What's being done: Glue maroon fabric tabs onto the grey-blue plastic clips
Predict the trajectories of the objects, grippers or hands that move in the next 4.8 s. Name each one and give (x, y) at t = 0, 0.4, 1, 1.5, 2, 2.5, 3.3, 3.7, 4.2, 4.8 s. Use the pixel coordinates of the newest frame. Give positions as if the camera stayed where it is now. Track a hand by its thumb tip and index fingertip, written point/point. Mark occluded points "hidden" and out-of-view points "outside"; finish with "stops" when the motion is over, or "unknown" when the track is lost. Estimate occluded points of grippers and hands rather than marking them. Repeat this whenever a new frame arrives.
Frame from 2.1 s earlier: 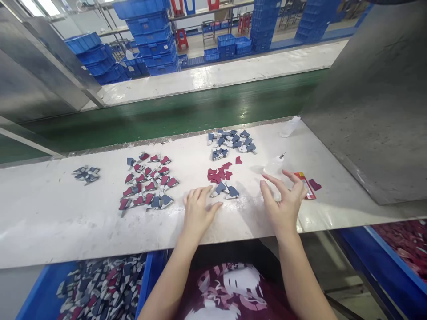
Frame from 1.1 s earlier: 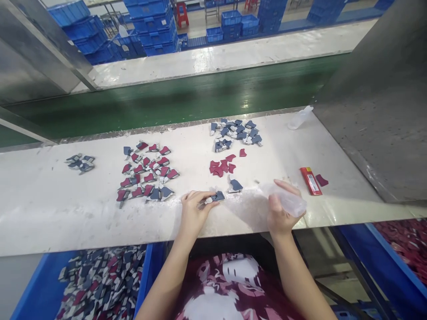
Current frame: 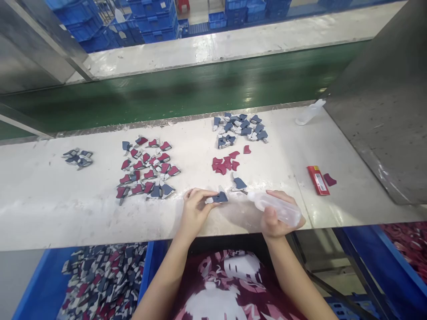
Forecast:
translucent glue bottle with nozzle: (277, 209) (257, 201) (256, 199) (261, 203) (249, 203) (247, 202) (256, 197) (257, 197) (290, 168) (300, 180)
right hand: (263, 205)/(267, 194) (244, 196)/(249, 192) (246, 194)/(248, 192) (251, 196)/(251, 197) (240, 197)/(240, 197) (239, 197)/(240, 195) (249, 190)/(248, 191) (251, 190)/(250, 190) (284, 166)/(308, 162) (286, 169)/(345, 169)

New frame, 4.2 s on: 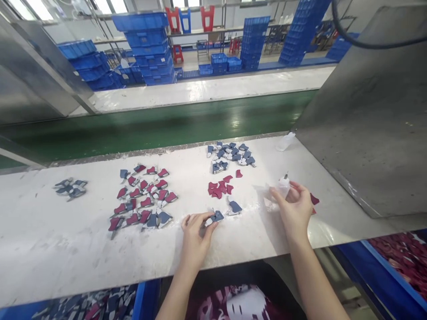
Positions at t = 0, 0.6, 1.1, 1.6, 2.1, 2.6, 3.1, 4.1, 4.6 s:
translucent glue bottle with nozzle: (279, 191) (285, 200) stops
grey-blue plastic clip: (215, 218) (214, 219) (214, 216) (213, 217) (218, 220) (220, 219) (225, 222) (224, 217) (227, 222)
maroon fabric tab: hidden hidden (227, 189) (219, 221) (220, 220) (222, 218) (229, 222) stops
left hand: (213, 222)/(215, 217) (212, 222)/(213, 217) (213, 221)/(214, 216) (210, 222)/(213, 215) (216, 227)/(219, 217) (221, 227)/(219, 218) (223, 227)/(222, 219) stops
right hand: (274, 189)/(294, 184) (275, 192)/(321, 191) (230, 192)/(225, 193) (224, 214)/(230, 225) (226, 215)/(233, 225) (226, 217)/(232, 225) (233, 222)/(224, 217) (227, 214)/(222, 222) (231, 227)/(232, 210)

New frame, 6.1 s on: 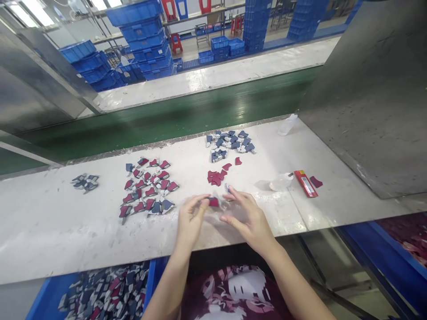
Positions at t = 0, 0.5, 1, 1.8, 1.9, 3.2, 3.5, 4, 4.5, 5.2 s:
translucent glue bottle with nozzle: (281, 182) (281, 182) (287, 183) (245, 214) (244, 214) (249, 216) (241, 218) (237, 218) (243, 214) (276, 180)
grey-blue plastic clip: (213, 202) (181, 187) stops
grey-blue plastic clip: hidden hidden (212, 162) (218, 212) stops
maroon fabric tab: (213, 202) (181, 187) stops
left hand: (206, 199)/(209, 196) (192, 159)/(204, 155) (208, 166)/(213, 162) (218, 216)/(216, 212) stops
right hand: (225, 213)/(227, 191) (269, 191)/(271, 184) (265, 193)/(281, 175) (232, 211)/(234, 204) (232, 210)/(235, 203) (239, 212)/(239, 210) (231, 213)/(230, 211) (226, 213)/(225, 207) (233, 208)/(233, 205) (268, 181)/(287, 180)

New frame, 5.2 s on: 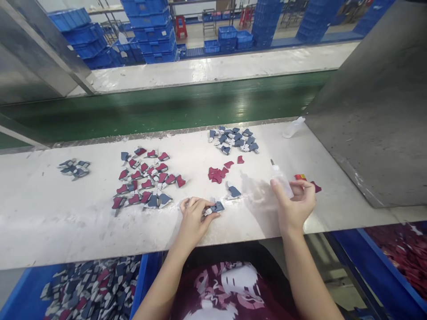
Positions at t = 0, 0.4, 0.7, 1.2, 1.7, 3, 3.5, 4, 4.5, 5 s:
translucent glue bottle with nozzle: (280, 182) (282, 171) stops
grey-blue plastic clip: (216, 208) (215, 207) (215, 206) (214, 207) (210, 203) (221, 201) (231, 207) (231, 204) (226, 206) (237, 226)
maroon fabric tab: hidden hidden hidden hidden (217, 177) (223, 201) (233, 211) (232, 211) (227, 205) (233, 220)
left hand: (217, 213)/(213, 208) (216, 211)/(214, 207) (215, 211)/(213, 207) (215, 211)/(213, 207) (210, 206)/(210, 201) (221, 210)/(218, 203) (228, 220)/(231, 211) (225, 218)/(230, 210) (225, 212)/(228, 202) (233, 222)/(238, 220)
right hand: (271, 182)/(290, 183) (275, 171)/(304, 165) (238, 175)/(232, 171) (224, 173)/(219, 170) (221, 177)/(218, 177) (229, 207)/(226, 207) (237, 207)/(227, 204) (237, 205)/(228, 204) (234, 206)/(230, 194) (230, 230)/(233, 222)

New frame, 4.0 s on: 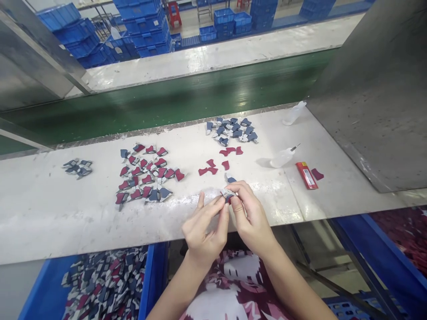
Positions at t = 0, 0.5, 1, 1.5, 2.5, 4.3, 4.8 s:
grey-blue plastic clip: (228, 195) (223, 197) (233, 215) (232, 216) (226, 204) hidden hidden
maroon fabric tab: (228, 201) (224, 196) (229, 210) (233, 212) (235, 207) hidden hidden
left hand: (222, 209)/(226, 200) (222, 202)/(225, 193) (229, 211)/(235, 209) (228, 212)/(235, 209) (226, 209)/(220, 200) (170, 180)/(176, 173) (186, 179)/(190, 170)
right hand: (233, 195)/(224, 194) (230, 196)/(227, 185) (226, 219)/(228, 211) (230, 216)/(233, 206) (234, 207)/(227, 195) unknown

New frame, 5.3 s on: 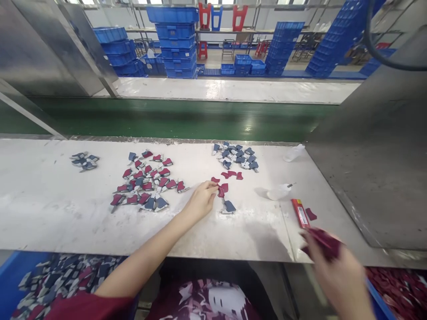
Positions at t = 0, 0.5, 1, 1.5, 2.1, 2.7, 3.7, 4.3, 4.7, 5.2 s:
translucent glue bottle with nozzle: (279, 192) (279, 192) (279, 192) (268, 198) (258, 233) (242, 221) (251, 225) (244, 223) (239, 221) (239, 221)
grey-blue plastic clip: hidden (225, 163) (213, 168) (207, 211) (216, 214) stops
bunch of maroon fabric tabs: (322, 244) (218, 184) (225, 185) stops
left hand: (213, 194)/(221, 191) (215, 164)/(228, 160) (211, 173)/(212, 168) (205, 214)/(207, 210) (213, 216)/(216, 211) stops
right hand: (302, 240)/(304, 232) (229, 182)/(224, 171) (270, 199)/(273, 192) (231, 209)/(259, 187) (244, 226)/(256, 216) (234, 217)/(240, 211) (244, 219)/(246, 217) (236, 218)/(238, 216) (232, 216)/(235, 213) (232, 217)/(235, 212)

